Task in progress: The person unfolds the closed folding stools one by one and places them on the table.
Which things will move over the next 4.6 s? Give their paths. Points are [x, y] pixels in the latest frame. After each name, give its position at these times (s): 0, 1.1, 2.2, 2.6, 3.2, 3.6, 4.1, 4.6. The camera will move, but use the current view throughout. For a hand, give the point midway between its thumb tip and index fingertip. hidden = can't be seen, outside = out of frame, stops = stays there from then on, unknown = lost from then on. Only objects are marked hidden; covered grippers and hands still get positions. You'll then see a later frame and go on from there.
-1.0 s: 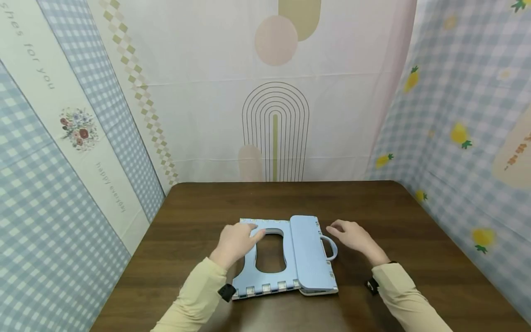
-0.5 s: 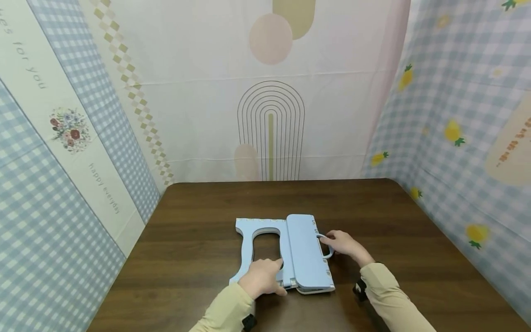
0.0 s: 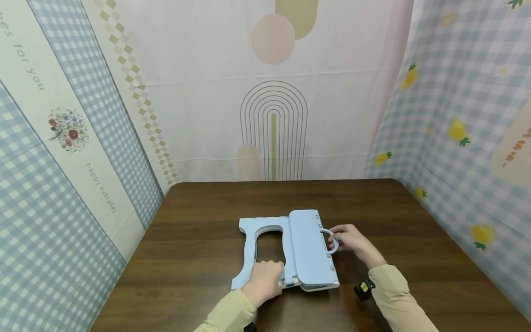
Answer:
light blue and white folding stool: [289, 252] [301, 235] [283, 230] [298, 235] [299, 236] [303, 235] stops
right hand: [331, 234] [318, 182] [306, 186] [322, 244] [301, 270] [317, 271] [322, 267] [329, 263]

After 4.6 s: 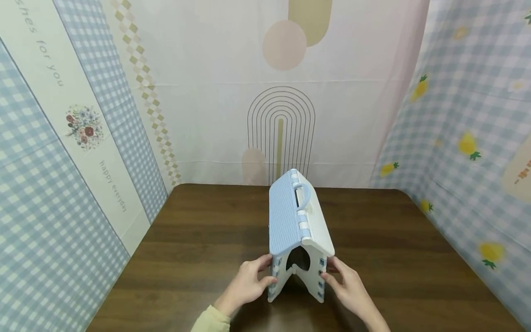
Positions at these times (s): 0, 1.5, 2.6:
light blue and white folding stool: [299, 237] [308, 250] [296, 239]
left hand: [279, 268] [314, 204] [297, 206]
right hand: [322, 268] [320, 208] [307, 210]

